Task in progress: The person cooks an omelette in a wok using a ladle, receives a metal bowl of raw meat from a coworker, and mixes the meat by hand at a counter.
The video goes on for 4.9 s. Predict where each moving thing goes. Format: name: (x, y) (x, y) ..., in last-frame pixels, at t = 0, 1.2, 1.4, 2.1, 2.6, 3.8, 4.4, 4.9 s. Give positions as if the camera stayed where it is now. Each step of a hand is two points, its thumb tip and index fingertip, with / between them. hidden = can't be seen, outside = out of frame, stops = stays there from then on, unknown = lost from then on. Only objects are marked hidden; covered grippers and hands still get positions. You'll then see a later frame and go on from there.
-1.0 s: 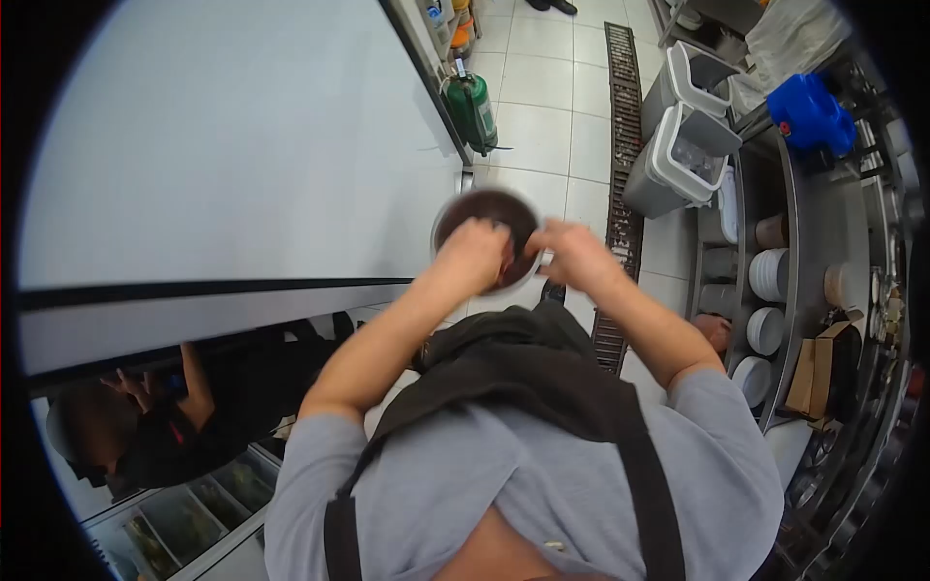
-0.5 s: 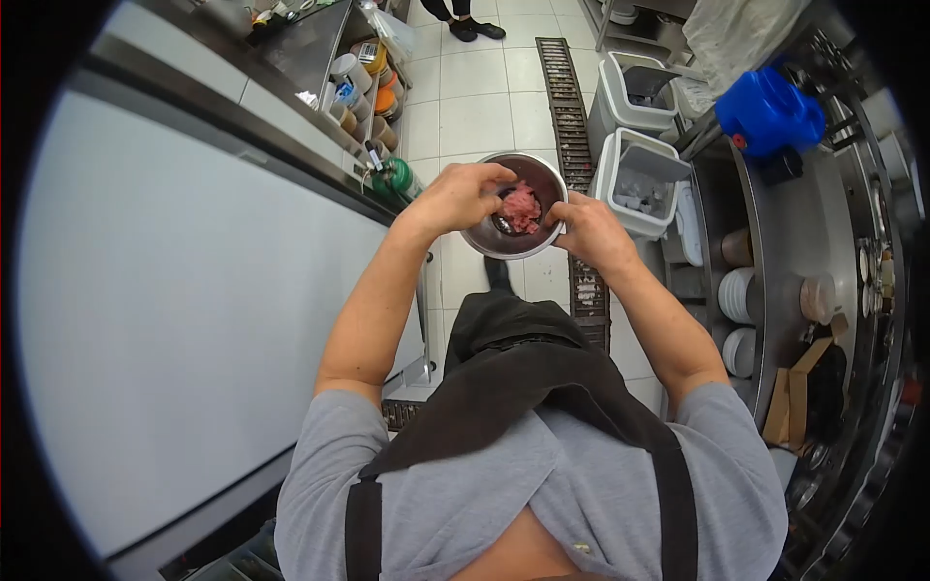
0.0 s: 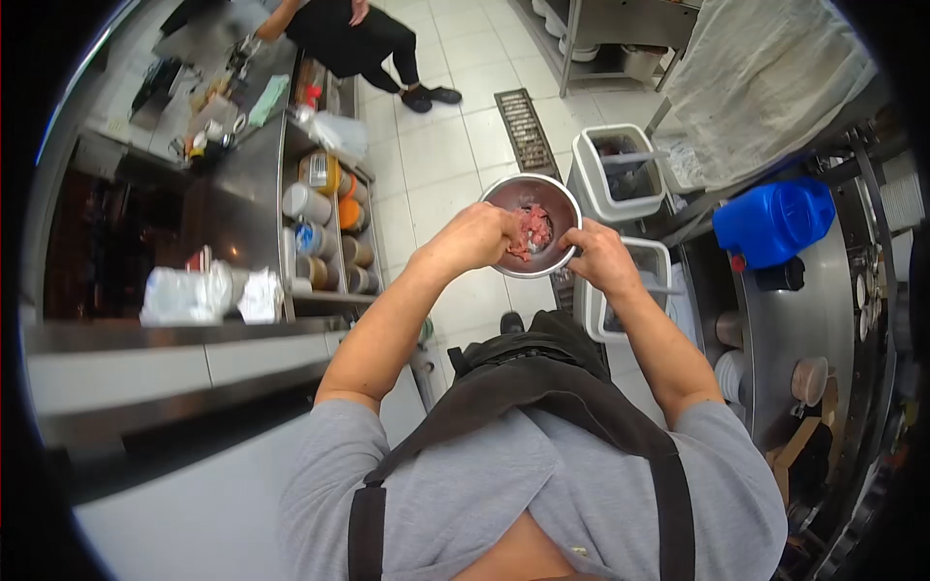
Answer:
stainless steel mixing bowl: (529, 225) outside outside (753, 22) (794, 48) outside outside outside
raw red meat pieces: (530, 231) outside outside (755, 26) (796, 52) outside outside outside
left hand: (506, 244)/(513, 242) outside outside (754, 24)/(755, 25) (791, 50)/(795, 53) outside outside outside
right hand: (568, 260)/(564, 247) outside outside (755, 30)/(759, 30) (797, 54)/(798, 53) outside outside outside

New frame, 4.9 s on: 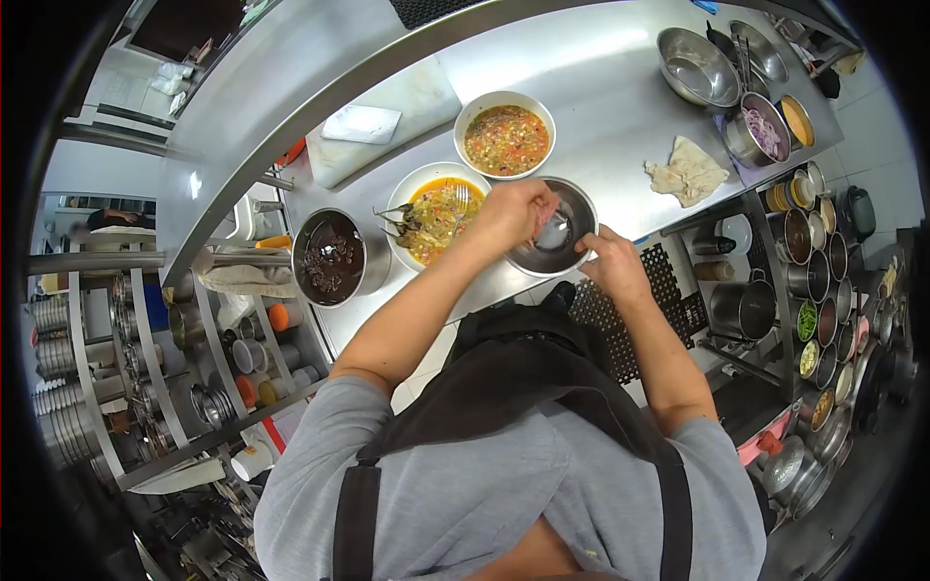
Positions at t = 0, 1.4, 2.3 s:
stainless steel mixing bowl: (549, 227) (504, 229) (490, 221)
raw red meat pieces: (543, 212) (519, 239) (508, 229)
left hand: (542, 208)/(547, 205) (506, 235)/(510, 231) (505, 234)/(502, 223)
right hand: (585, 263)/(585, 247) (539, 273)/(538, 259) (527, 266)/(530, 255)

